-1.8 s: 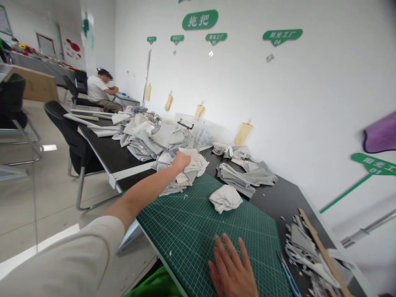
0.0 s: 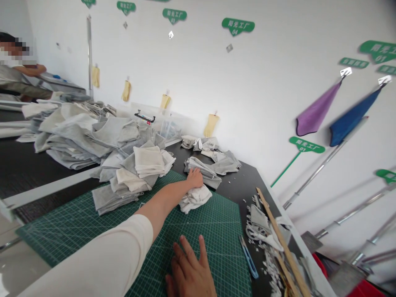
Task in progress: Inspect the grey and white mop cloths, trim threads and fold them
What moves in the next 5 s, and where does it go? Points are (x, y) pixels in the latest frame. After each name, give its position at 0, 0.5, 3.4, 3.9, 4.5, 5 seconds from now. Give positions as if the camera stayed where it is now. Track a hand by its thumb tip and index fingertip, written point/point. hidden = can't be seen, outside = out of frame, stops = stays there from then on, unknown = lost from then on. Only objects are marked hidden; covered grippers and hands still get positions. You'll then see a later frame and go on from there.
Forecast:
large grey mop cloth: (204, 171) (207, 164) (271, 213) (240, 235) (208, 258) (200, 257)
folded grey cloth with white edges: hidden (204, 162) (186, 265) (179, 191) (187, 210) (180, 211)
left hand: (202, 181)/(202, 177) (203, 166)/(203, 154) (186, 241)/(184, 228) (182, 185)/(180, 181) (187, 193)/(188, 185) (195, 200)/(199, 191)
right hand: (167, 277)/(172, 263) (164, 277)/(169, 265) (313, 213)/(314, 213) unknown

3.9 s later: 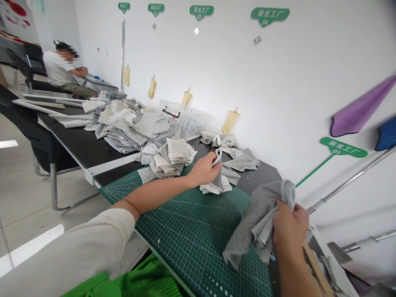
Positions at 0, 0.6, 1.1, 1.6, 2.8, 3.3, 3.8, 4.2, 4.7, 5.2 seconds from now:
large grey mop cloth: (268, 207) (241, 221) (237, 217) (227, 219) (238, 209) (224, 223) (220, 229) (218, 232) stops
folded grey cloth with white edges: (216, 172) (221, 188) (214, 188) (206, 179) stops
left hand: (221, 166)/(219, 164) (223, 174)/(222, 169) (230, 180)/(231, 174) (238, 182)/(237, 184) (228, 163)/(229, 156) (224, 180)/(223, 179) (216, 187)/(216, 177) (212, 198)/(216, 199) (210, 210)/(211, 209) (211, 204)/(211, 206)

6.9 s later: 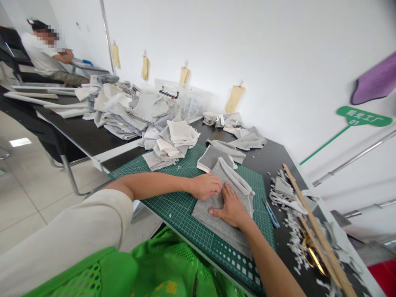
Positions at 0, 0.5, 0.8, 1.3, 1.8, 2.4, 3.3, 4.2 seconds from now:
left hand: (216, 195)/(218, 195) (217, 196)/(218, 196) (218, 197)/(219, 195) (216, 200)/(216, 199) (220, 208)/(226, 201) (223, 217)/(232, 209) (218, 230)/(221, 224) (217, 190)/(215, 191)
right hand: (210, 212)/(222, 186) (210, 212)/(223, 187) (210, 212)/(224, 186) (210, 212)/(223, 186) (222, 216)/(224, 188) (240, 192)/(229, 188) (236, 193)/(229, 188) unknown

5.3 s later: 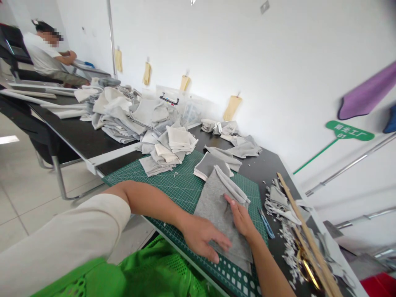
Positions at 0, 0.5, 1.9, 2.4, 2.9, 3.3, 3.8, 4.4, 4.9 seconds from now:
left hand: (217, 268)/(232, 255) (211, 291)/outside (210, 290)/(224, 282) (214, 273)/(220, 257) (215, 257)/(225, 245) (218, 255)/(225, 248) (217, 254)/(228, 247) (216, 281)/(237, 267) (218, 282)/(239, 261)
right hand: (231, 202)/(224, 196) (232, 202)/(225, 196) (243, 198)/(229, 197) (240, 198)/(229, 197) (238, 198)/(228, 197) (236, 199)/(228, 197) (235, 200)/(228, 197) stops

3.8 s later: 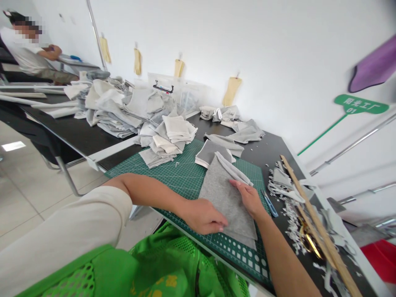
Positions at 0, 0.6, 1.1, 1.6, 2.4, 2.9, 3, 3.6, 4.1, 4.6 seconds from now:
left hand: (221, 234)/(232, 227) (221, 258)/(242, 245) (223, 259)/(243, 240) (227, 262)/(243, 231) (225, 241)/(236, 232) (231, 217)/(232, 217) (233, 221)/(234, 219) (232, 227)/(230, 225) (234, 215)/(233, 216) (224, 252)/(247, 244)

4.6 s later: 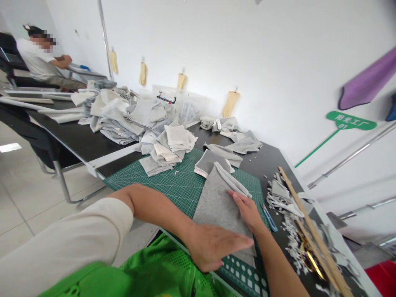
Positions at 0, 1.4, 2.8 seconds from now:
large grey mop cloth: (224, 210) (225, 215) (225, 218)
left hand: (222, 267)/(246, 260) (228, 184)/(233, 184) (237, 195)/(246, 183)
right hand: (234, 195)/(229, 192) (236, 198)/(233, 193) (238, 200)/(237, 197)

